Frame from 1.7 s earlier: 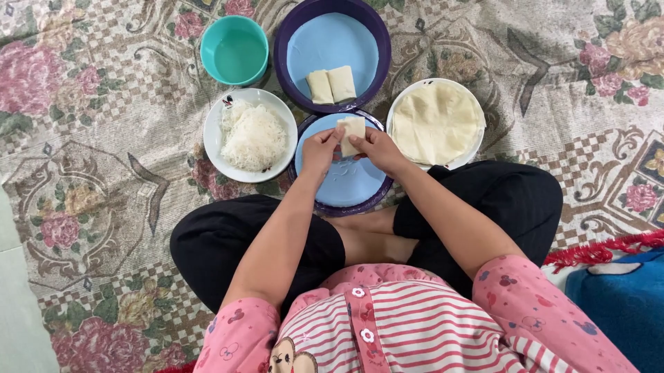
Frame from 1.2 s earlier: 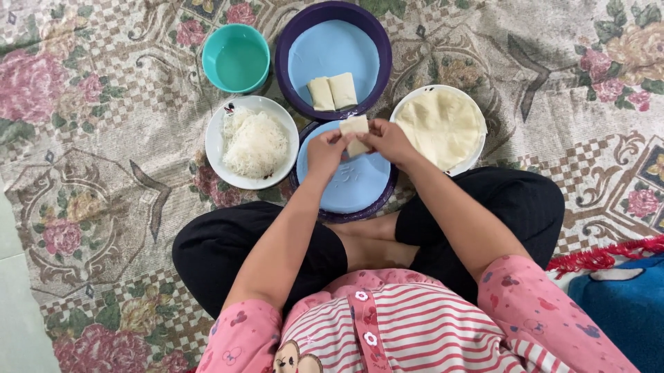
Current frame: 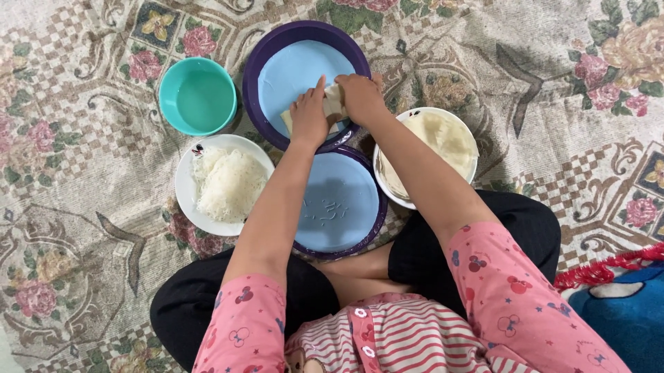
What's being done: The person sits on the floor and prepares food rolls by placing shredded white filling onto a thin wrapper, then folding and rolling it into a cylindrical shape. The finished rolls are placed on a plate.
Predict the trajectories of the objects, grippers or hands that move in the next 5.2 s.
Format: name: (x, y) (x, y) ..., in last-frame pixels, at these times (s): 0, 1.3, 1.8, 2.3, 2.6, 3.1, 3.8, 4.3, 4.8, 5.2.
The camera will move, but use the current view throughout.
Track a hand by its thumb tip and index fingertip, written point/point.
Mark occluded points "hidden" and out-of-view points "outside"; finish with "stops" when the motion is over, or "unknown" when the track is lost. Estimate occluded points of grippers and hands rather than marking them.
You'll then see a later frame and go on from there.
folded spring roll: (333, 98) (333, 100) (322, 75) stops
thin round wrapper: (436, 145) (436, 145) (436, 145) (436, 145) (435, 150) (432, 153) (426, 154) (351, 163) (306, 178) (307, 179)
left hand: (331, 115)/(323, 78) (335, 117)/(330, 95) (377, 139)/(372, 122) (402, 184)/(399, 168) (406, 178)/(400, 169) (404, 177)/(403, 169) (387, 165)/(388, 162) (317, 177)/(318, 176) (291, 207)/(285, 190) (309, 202)/(293, 160)
right hand: (347, 95)/(337, 81) (336, 100)/(337, 101) (369, 124)/(373, 119) (417, 182)/(415, 157) (414, 186)/(415, 158) (414, 168)/(415, 167) (416, 166)/(414, 163) (358, 184)/(353, 182) (304, 220)/(310, 193) (303, 210)/(312, 167)

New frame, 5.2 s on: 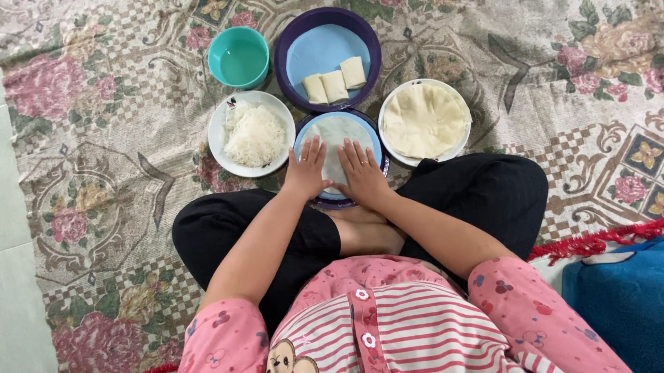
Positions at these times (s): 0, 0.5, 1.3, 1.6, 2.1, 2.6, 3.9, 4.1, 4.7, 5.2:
pinch of shredded white filling: hidden hidden hidden hidden hidden hidden (245, 127) (245, 125) (286, 117) (331, 154)
left hand: (334, 181)/(324, 145) (334, 185)/(325, 149) (339, 190)/(332, 149) (341, 191)/(330, 153) (328, 184)/(307, 153) (262, 140)/(256, 127) (249, 128)/(248, 129) (250, 124)/(247, 126) (289, 121)/(286, 119) (338, 151)/(337, 151)
right hand: (330, 184)/(340, 148) (337, 187)/(344, 148) (332, 180)/(337, 146) (330, 179)/(336, 146) (309, 179)/(307, 145) (268, 146)/(267, 134) (246, 124)/(245, 122) (246, 123)/(244, 120) (288, 114)/(285, 110) (339, 152)/(336, 147)

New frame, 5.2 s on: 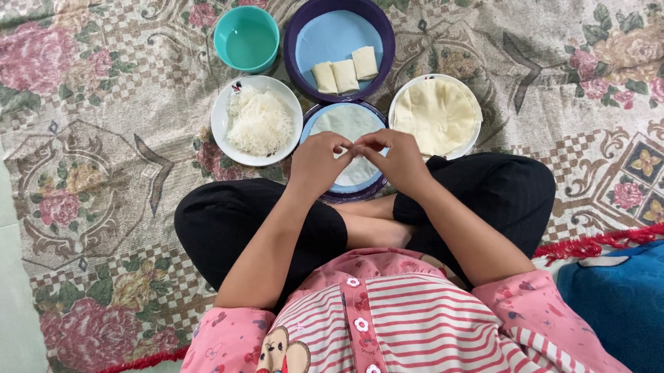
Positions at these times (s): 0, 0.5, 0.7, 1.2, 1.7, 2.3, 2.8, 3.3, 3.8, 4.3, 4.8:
pinch of shredded white filling: (349, 151) (345, 162) (346, 164) (353, 166) (353, 169) (356, 159) (348, 163) stops
left hand: (356, 148)/(354, 148) (347, 162)/(347, 161) (349, 168)/(349, 165) (343, 170)/(341, 155) (344, 173)/(342, 167) (353, 161)/(353, 152) (340, 163)/(340, 151) (343, 175)/(342, 154) (339, 169)/(344, 162) (343, 177)/(342, 161) (339, 163)/(340, 159)
right hand: (358, 149)/(356, 144) (353, 165)/(352, 160) (356, 164)/(354, 160) (367, 169)/(364, 159) (360, 172)/(359, 167) (364, 156)/(361, 151) (354, 170)/(350, 156) (354, 173)/(349, 153) (355, 172)/(355, 164) (356, 171)/(357, 165) (361, 163)/(355, 155)

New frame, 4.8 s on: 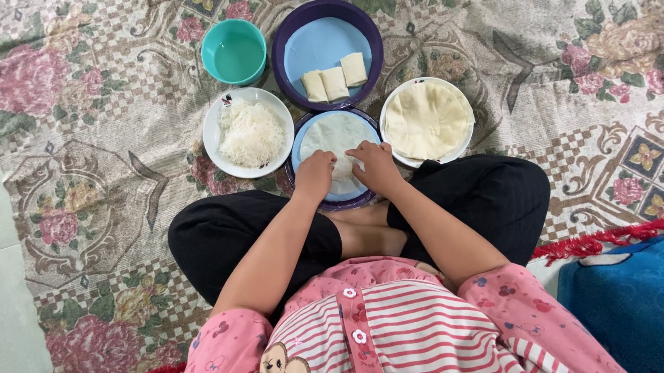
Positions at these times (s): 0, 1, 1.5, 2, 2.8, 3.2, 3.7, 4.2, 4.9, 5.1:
left hand: (332, 166)/(334, 161) (320, 166)/(330, 159) (335, 170)/(334, 160) (334, 178)/(338, 164) (330, 171)/(342, 150) (331, 176)/(333, 162) stops
right hand: (355, 164)/(349, 156) (349, 166)/(342, 162) (351, 174)/(348, 160) (350, 176)/(348, 163) (348, 172)/(349, 165) (346, 171)/(346, 163) (345, 172)/(345, 166) (342, 169)/(344, 162) (348, 170)/(347, 164) (347, 170)/(347, 165)

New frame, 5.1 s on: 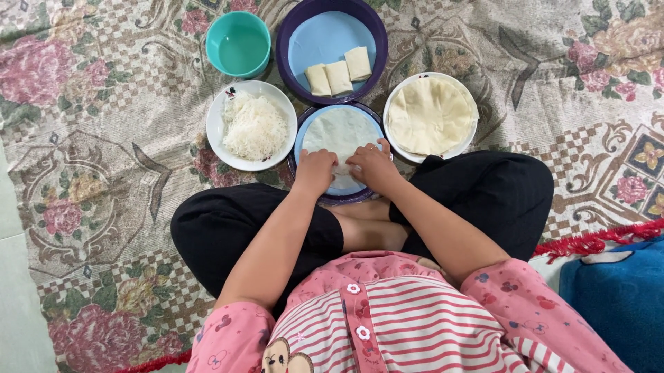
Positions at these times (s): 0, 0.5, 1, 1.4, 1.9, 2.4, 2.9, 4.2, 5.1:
pinch of shredded white filling: hidden hidden hidden hidden hidden hidden hidden (274, 120) (358, 171)
left hand: (329, 175)/(334, 164) (334, 173)/(336, 167) (333, 170)/(332, 174) (334, 168)/(334, 176) (333, 168)/(334, 174) (332, 188)/(327, 179) (251, 129)/(247, 122) (275, 122)/(273, 119) (365, 169)/(360, 169)
right hand: (349, 169)/(349, 164) (347, 174)/(347, 168) (346, 169)/(348, 167) (349, 167)/(351, 167) (348, 164)/(349, 161) (350, 169)/(351, 167) (260, 128)/(260, 123) (276, 123)/(275, 119) (364, 170)/(363, 169)

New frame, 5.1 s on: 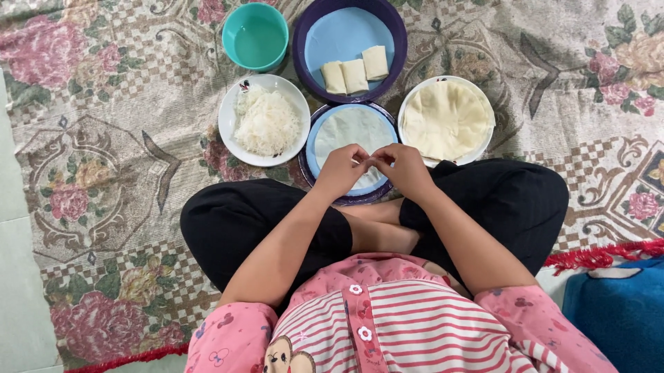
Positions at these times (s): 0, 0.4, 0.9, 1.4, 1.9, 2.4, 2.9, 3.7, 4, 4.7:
pinch of shredded white filling: (366, 162) (361, 169) (358, 172) (359, 172) (354, 170) (357, 172) (354, 169) stops
left hand: (374, 160)/(368, 160) (364, 171)/(363, 168) (354, 179)/(356, 168) (349, 177)/(352, 168) (348, 180)/(352, 162) (346, 174)/(349, 172) (345, 178)/(344, 160) (338, 174)/(339, 172) (340, 174)/(341, 165) (345, 174)/(345, 165)
right hand: (373, 160)/(371, 159) (371, 170)/(369, 166) (368, 176)/(365, 171) (364, 180)/(361, 169) (363, 180)/(358, 165) (359, 178)/(358, 168) (360, 179)/(359, 161) (357, 177)/(352, 165) stops

